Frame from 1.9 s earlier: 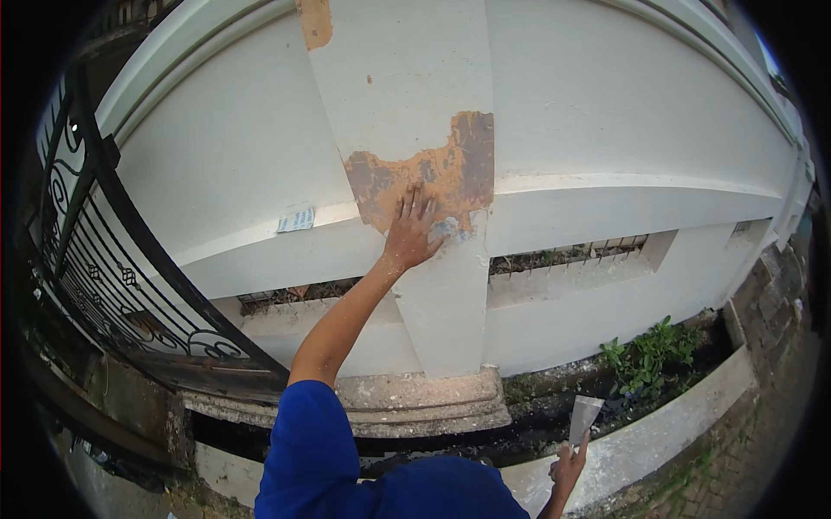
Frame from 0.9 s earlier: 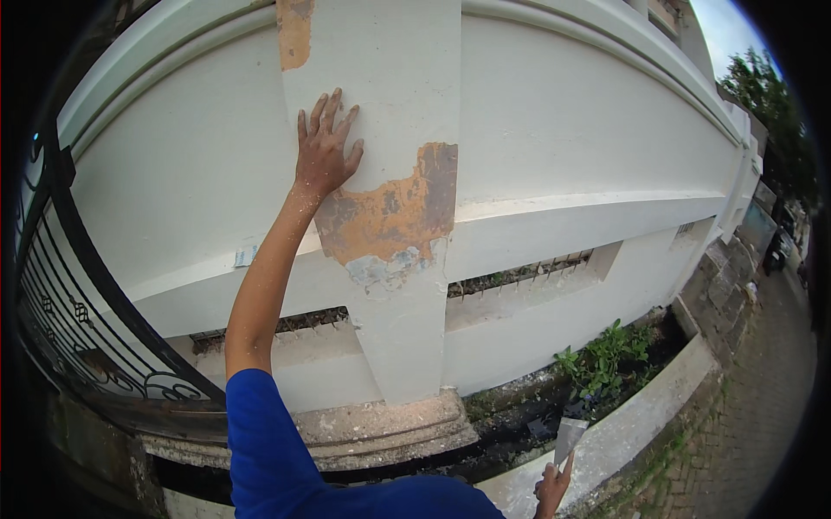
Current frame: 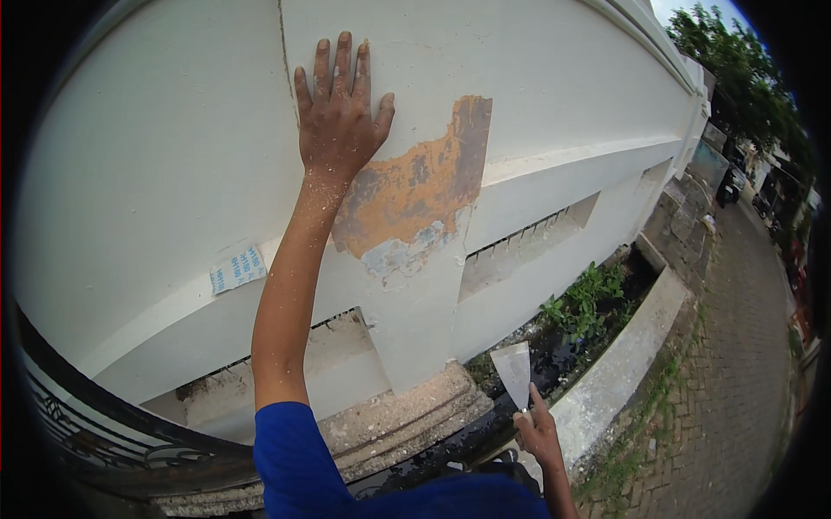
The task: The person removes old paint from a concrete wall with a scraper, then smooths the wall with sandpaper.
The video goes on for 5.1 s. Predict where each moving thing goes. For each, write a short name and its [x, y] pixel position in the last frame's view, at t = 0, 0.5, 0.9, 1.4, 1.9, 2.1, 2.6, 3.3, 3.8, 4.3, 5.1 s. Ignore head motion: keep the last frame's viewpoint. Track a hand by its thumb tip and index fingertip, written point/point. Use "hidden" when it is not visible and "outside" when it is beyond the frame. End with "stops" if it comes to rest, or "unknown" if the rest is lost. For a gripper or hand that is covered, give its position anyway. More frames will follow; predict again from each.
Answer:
metal paint scraper with beige handle: [518, 387] [487, 373] [502, 374] [492, 297] [464, 220] [448, 223] [425, 228] [427, 220] [430, 232] [421, 217] [424, 220]
left hand: [385, 96]/[367, 50] [377, 100]/[363, 51] [363, 121]/[352, 69] [359, 126]/[342, 80] [367, 191]/[330, 159] [366, 195]/[335, 167] [363, 191]/[333, 167] [369, 194]/[344, 167] stops
right hand: [518, 417]/[533, 388] [495, 404]/[499, 374] [512, 397]/[507, 369] [507, 322]/[497, 292] [479, 243]/[475, 215] [463, 246]/[461, 218] [435, 247]/[435, 219] [439, 243]/[440, 215] [438, 250]/[440, 224] [431, 240]/[435, 210] [435, 243]/[437, 212]

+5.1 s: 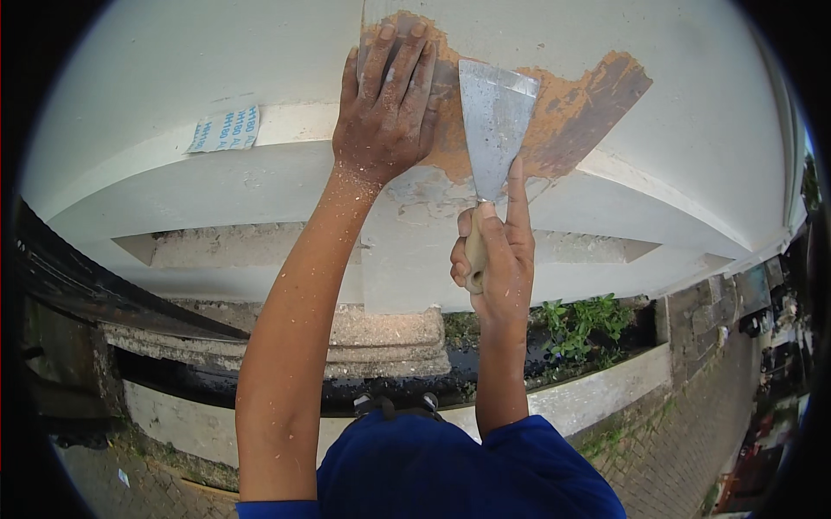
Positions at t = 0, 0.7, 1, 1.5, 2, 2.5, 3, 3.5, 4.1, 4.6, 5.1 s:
metal paint scraper with beige handle: [491, 166] [485, 176] [484, 170] [479, 162] [481, 148] [472, 176] [461, 161] [471, 152] [476, 167] [480, 163] [480, 177]
right hand: [489, 204]/[511, 166] [482, 201]/[506, 164] [481, 206]/[504, 169] [475, 199]/[503, 161] [474, 185]/[506, 148] [466, 206]/[494, 170] [456, 198]/[487, 162] [465, 188]/[494, 153] [474, 201]/[497, 167] [478, 194]/[503, 162] [475, 207]/[500, 172]

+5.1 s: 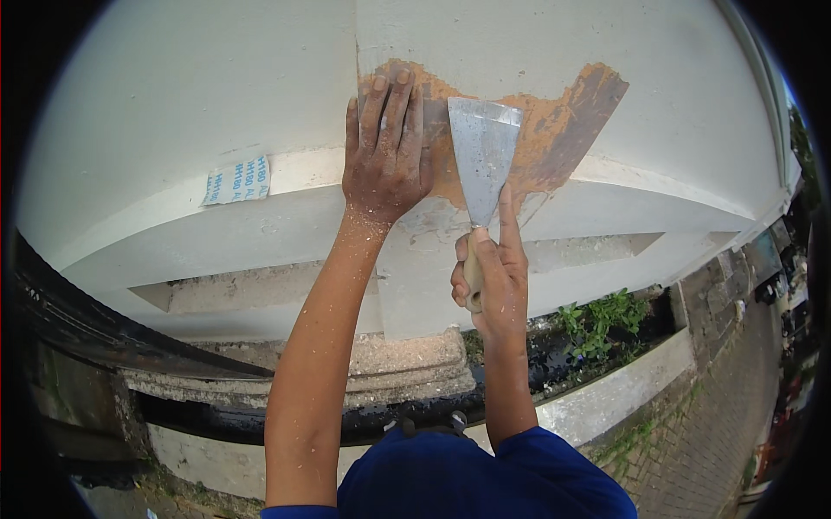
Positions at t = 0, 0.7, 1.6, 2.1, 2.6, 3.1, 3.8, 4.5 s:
metal paint scraper with beige handle: [482, 197] [473, 166] [475, 178] [478, 176] [481, 184] [475, 173] [471, 174] [465, 171]
right hand: [481, 227]/[500, 190] [474, 201]/[498, 160] [475, 212]/[500, 171] [479, 209]/[502, 170] [481, 217]/[502, 177] [476, 209]/[500, 166] [472, 207]/[496, 165] [465, 207]/[489, 166]

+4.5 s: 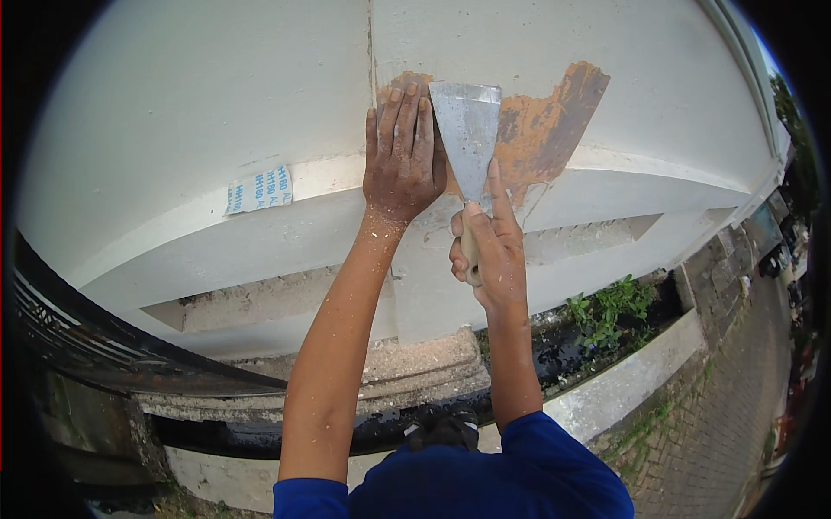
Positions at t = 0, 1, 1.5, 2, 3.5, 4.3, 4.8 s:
metal paint scraper with beige handle: [470, 175] [479, 188] [472, 184] [470, 175] [477, 179] [481, 186] [486, 194]
right hand: [474, 206]/[491, 169] [481, 215]/[498, 180] [476, 213]/[493, 178] [474, 204]/[492, 168] [481, 210]/[496, 175] [485, 215]/[499, 182] [489, 219]/[505, 184]

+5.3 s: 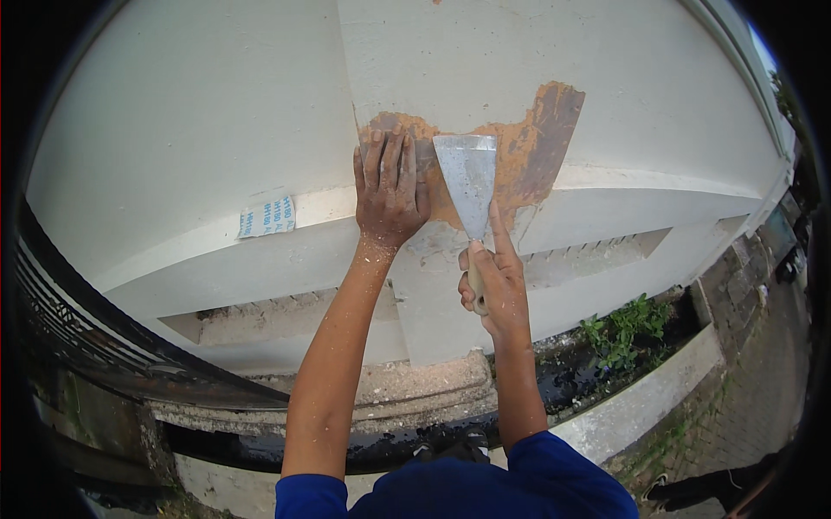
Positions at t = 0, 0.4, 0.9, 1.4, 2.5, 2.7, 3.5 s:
metal paint scraper with beige handle: [471, 215] [464, 206] [466, 212] [472, 215] [471, 214] [467, 207] [491, 189]
right hand: [475, 241]/[490, 206] [467, 233]/[483, 198] [470, 239]/[485, 205] [474, 240]/[492, 205] [471, 239]/[490, 206] [469, 235]/[487, 200] [484, 221]/[509, 190]

